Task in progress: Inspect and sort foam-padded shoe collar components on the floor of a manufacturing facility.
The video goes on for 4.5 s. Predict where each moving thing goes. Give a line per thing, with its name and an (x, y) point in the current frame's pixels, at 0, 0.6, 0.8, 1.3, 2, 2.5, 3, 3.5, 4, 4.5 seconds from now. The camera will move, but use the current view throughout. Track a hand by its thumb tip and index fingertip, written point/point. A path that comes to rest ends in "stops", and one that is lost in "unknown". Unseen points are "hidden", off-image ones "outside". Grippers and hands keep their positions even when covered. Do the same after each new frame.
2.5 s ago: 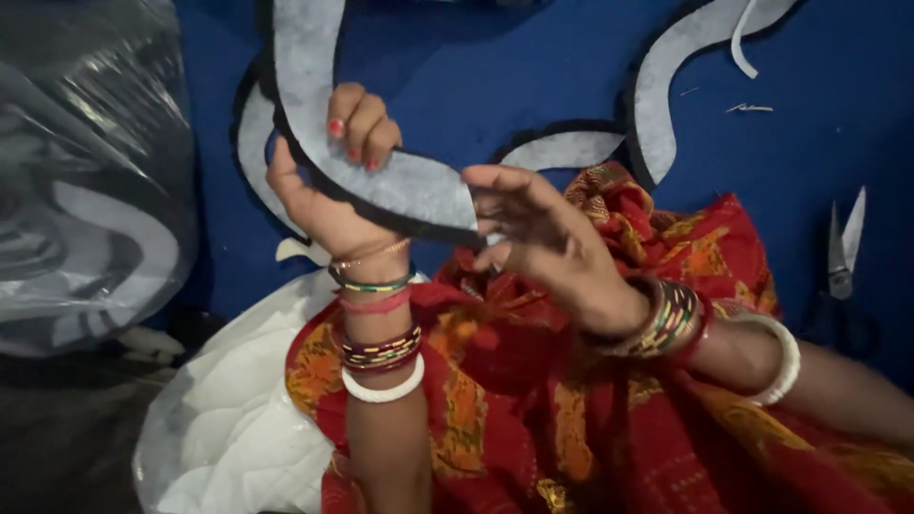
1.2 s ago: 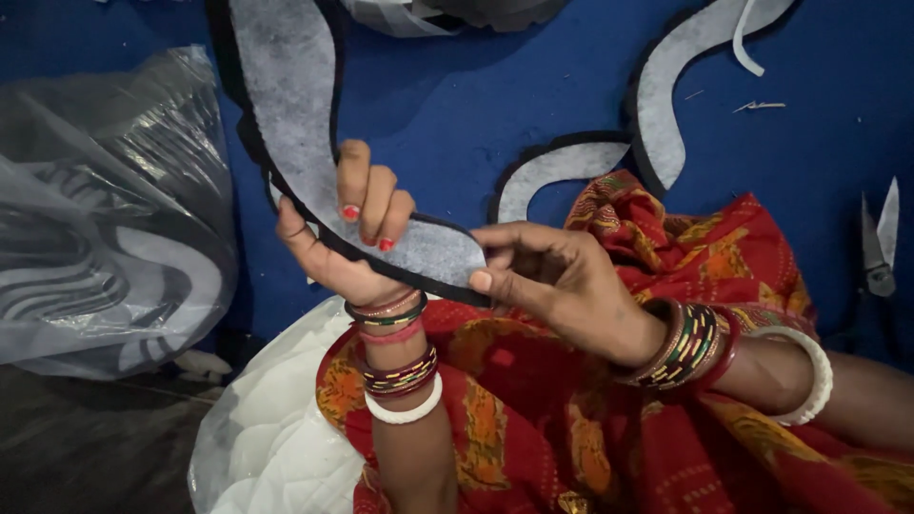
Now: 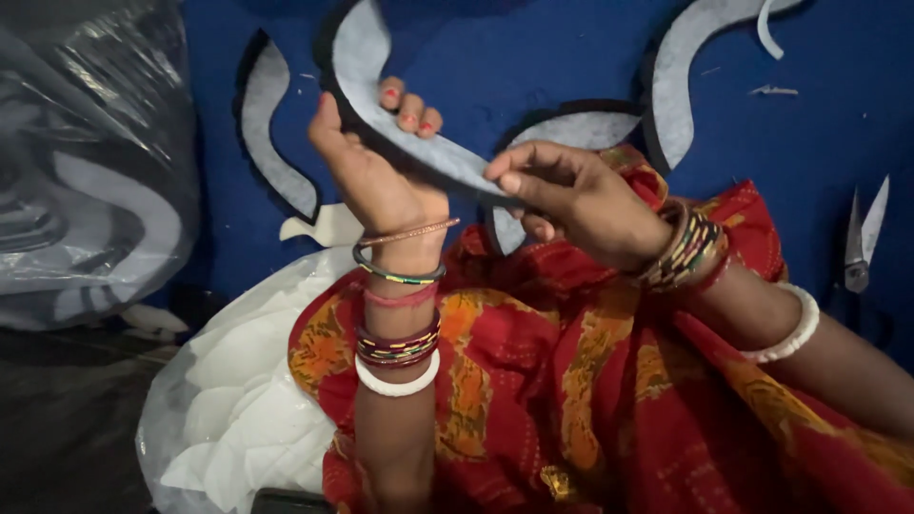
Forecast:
curved grey and black foam collar piece: (378, 121) (430, 137) (440, 149) (621, 211) (655, 182) (657, 162) (673, 149) (603, 121) (609, 108) (619, 101)
curved grey and black foam collar piece: hidden hidden hidden (677, 203) (685, 171) (670, 157) (680, 141) hidden hidden hidden
left hand: (317, 99)/(360, 96) (391, 138)/(483, 127) (397, 163)/(496, 154) (619, 280)/(673, 199) (653, 218)/(716, 150) (648, 192)/(703, 136) (665, 221)/(691, 135) (539, 154)/(566, 143) (546, 132)/(590, 133) (570, 154)/(574, 121)
right hand: (508, 183)/(491, 181) (634, 79)/(628, 10) (649, 82)/(624, 60) (775, 100)/(718, 69) (758, 85)/(746, 54) (738, 68)/(750, 45) (784, 17)/outside (659, 94)/(666, 118) (675, 82)/(670, 89) (676, 86)/(734, 25)

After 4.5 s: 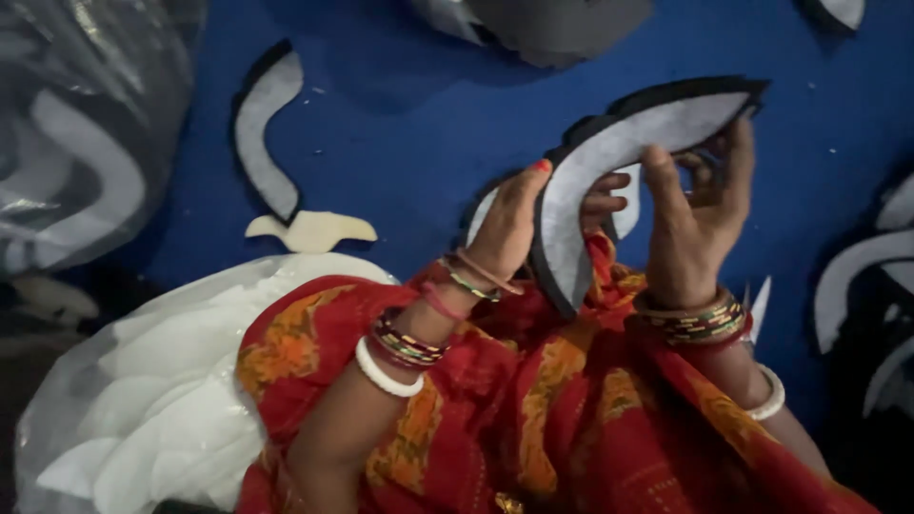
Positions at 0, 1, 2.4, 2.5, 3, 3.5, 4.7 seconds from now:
curved grey and black foam collar piece: (588, 160) (394, 111) stops
curved grey and black foam collar piece: hidden (244, 79) (554, 141) (554, 140) (557, 137) (538, 131) (421, 75)
curved grey and black foam collar piece: (483, 211) (483, 211) (555, 155) (558, 154) (558, 152) (514, 155) (431, 79)
left hand: (539, 195)/(546, 168) (160, 50)/(245, 2) (522, 126)/(584, 178) (524, 126)/(584, 179) (535, 127)/(585, 190) (476, 111)/(527, 212) (391, 50)/(457, 65)
right hand: (649, 154)/(698, 118) (451, 90)/(460, 83) (680, 133)/(683, 111) (681, 135)/(685, 111) (683, 135)/(691, 108) (702, 151)/(699, 119) (509, 232)/(509, 224)

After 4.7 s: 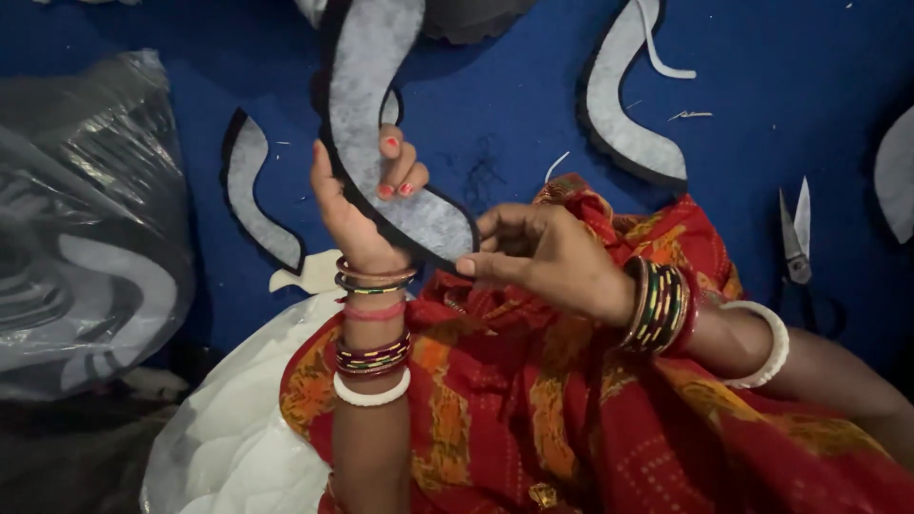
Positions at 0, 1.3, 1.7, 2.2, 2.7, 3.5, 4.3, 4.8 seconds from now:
curved grey and black foam collar piece: (343, 157) (207, 181) (226, 157) (352, 139) (458, 130) (455, 142) (358, 171) (344, 158)
curved grey and black foam collar piece: (357, 154) (364, 184) (364, 172) (401, 111) stops
curved grey and black foam collar piece: (604, 100) (604, 100) (604, 100) (623, 101) (473, 124) (442, 145) (366, 160) (363, 146)
left hand: (314, 145)/(374, 135) (170, 181)/(239, 154) (183, 168)/(239, 131) (303, 134)/(373, 109) (419, 146)/(480, 124) (426, 153)/(502, 125) (345, 163)/(380, 139) (340, 166)/(368, 145)
right hand: (468, 264)/(471, 254) (411, 259)/(420, 208) (407, 254)/(415, 210) (605, 178)/(639, 129) (511, 198)/(511, 157) (499, 200)/(497, 152) (491, 236)/(509, 195) (502, 234)/(502, 222)

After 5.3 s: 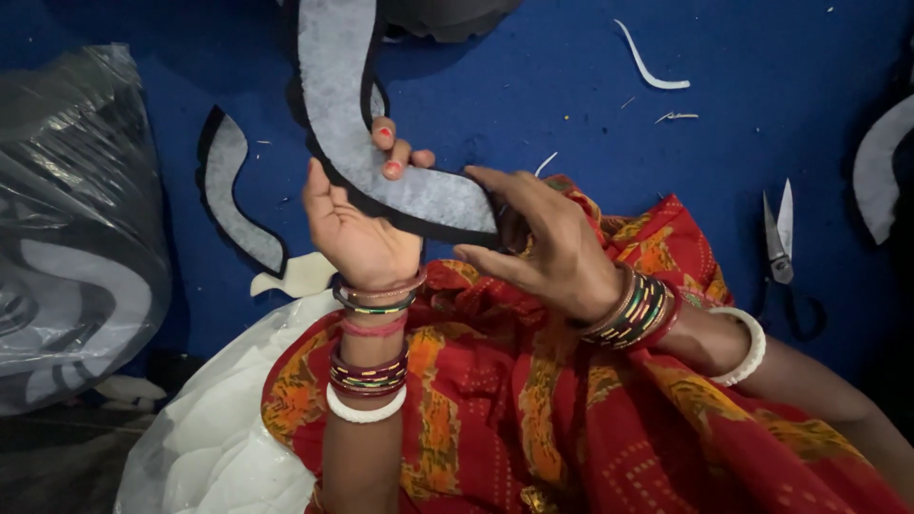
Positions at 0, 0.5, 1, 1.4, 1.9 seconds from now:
curved grey and black foam collar piece: (328, 164) (327, 164) (325, 164) (342, 166) (346, 170)
right hand: (463, 257)/(472, 166) (463, 260)/(463, 182) (477, 235)/(472, 212) (490, 225)/(480, 207) (481, 232)/(474, 185)

